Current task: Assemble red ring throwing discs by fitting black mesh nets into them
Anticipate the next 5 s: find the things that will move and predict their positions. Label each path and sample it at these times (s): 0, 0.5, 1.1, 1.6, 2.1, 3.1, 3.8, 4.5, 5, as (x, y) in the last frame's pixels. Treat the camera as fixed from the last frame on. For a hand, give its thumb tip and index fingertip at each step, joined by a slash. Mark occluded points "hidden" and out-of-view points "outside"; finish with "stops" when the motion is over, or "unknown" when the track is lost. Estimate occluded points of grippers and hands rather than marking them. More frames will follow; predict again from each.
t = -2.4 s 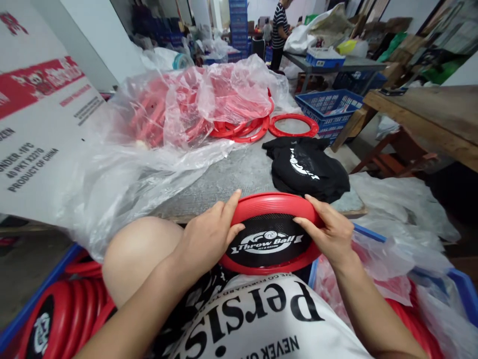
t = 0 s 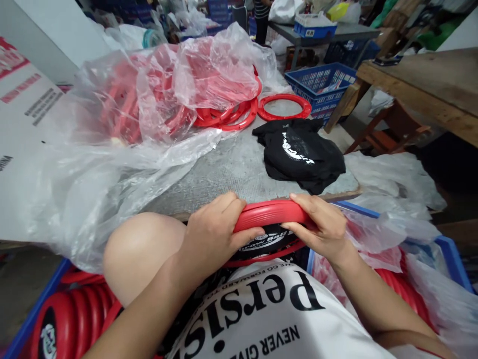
red throwing disc with black mesh: (267, 231) (273, 234) (281, 225) (271, 226) (265, 228) (278, 221) (284, 221) (279, 221) (282, 220)
left hand: (265, 227)/(245, 216) (277, 234)/(257, 223) (261, 233)/(258, 218) (258, 231)/(255, 216) (274, 231)/(262, 222) (278, 219)/(269, 201) (256, 224)/(257, 226) (269, 242)/(261, 250) (264, 246)/(268, 244)
right hand: (284, 223)/(285, 196) (284, 200)/(290, 214) (333, 175)/(318, 195) (303, 184)/(292, 193) (262, 198)/(275, 210) (295, 170)/(293, 190) (320, 165)/(308, 186) (327, 174)/(312, 192) (330, 173)/(312, 189)

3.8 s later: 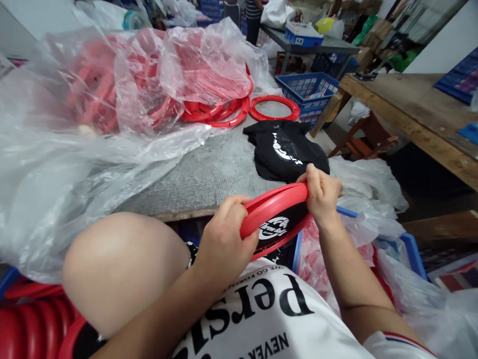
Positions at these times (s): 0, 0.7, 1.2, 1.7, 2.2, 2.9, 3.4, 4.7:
red throwing disc with black mesh: (274, 220) (269, 220) (273, 219) (274, 218) (274, 226) (273, 225) (273, 226) (252, 218)
left hand: (247, 224)/(248, 225) (260, 242)/(252, 250) (255, 246)/(259, 243) (250, 240)/(264, 231) (259, 244)/(253, 230) (249, 259)/(254, 242) (250, 261)/(250, 212) (242, 227)/(248, 208)
right hand: (310, 165)/(298, 186) (316, 174)/(301, 192) (319, 173)/(301, 189) (322, 169)/(305, 185) (324, 168)/(307, 185) (322, 168)/(304, 186) (318, 171)/(302, 189) (270, 175)/(269, 192)

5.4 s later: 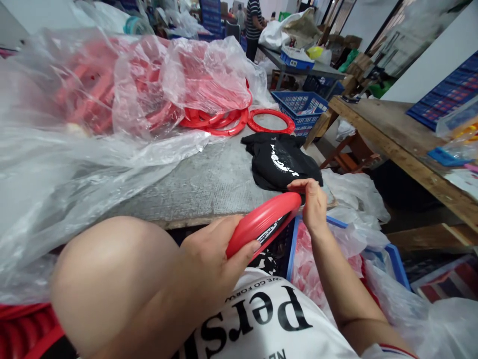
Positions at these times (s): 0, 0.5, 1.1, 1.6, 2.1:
red throwing disc with black mesh: (263, 225) (270, 227) (268, 228) (281, 216) (271, 218)
right hand: (312, 181)/(291, 189) (319, 179)/(299, 195) (317, 182)/(296, 194) (339, 167)/(317, 184) (319, 176)/(310, 193)

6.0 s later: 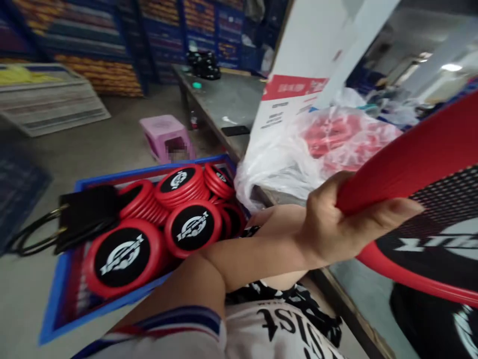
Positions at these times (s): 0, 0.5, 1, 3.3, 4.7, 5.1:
red throwing disc with black mesh: (437, 214) (327, 179) (198, 166) hidden (178, 175) (205, 164)
left hand: (441, 199)/(378, 201) (315, 155)/(299, 148) (162, 181)/(162, 182) unknown

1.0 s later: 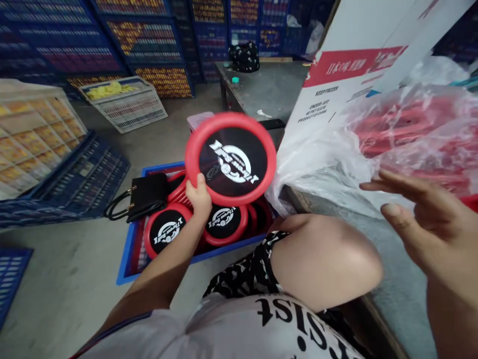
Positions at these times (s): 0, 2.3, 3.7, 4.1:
red throwing disc with black mesh: (231, 160) hidden (214, 166) (239, 157)
right hand: (378, 204)/(383, 172) (354, 227)/(341, 222) (355, 221)/(341, 216) (353, 218)/(340, 216)

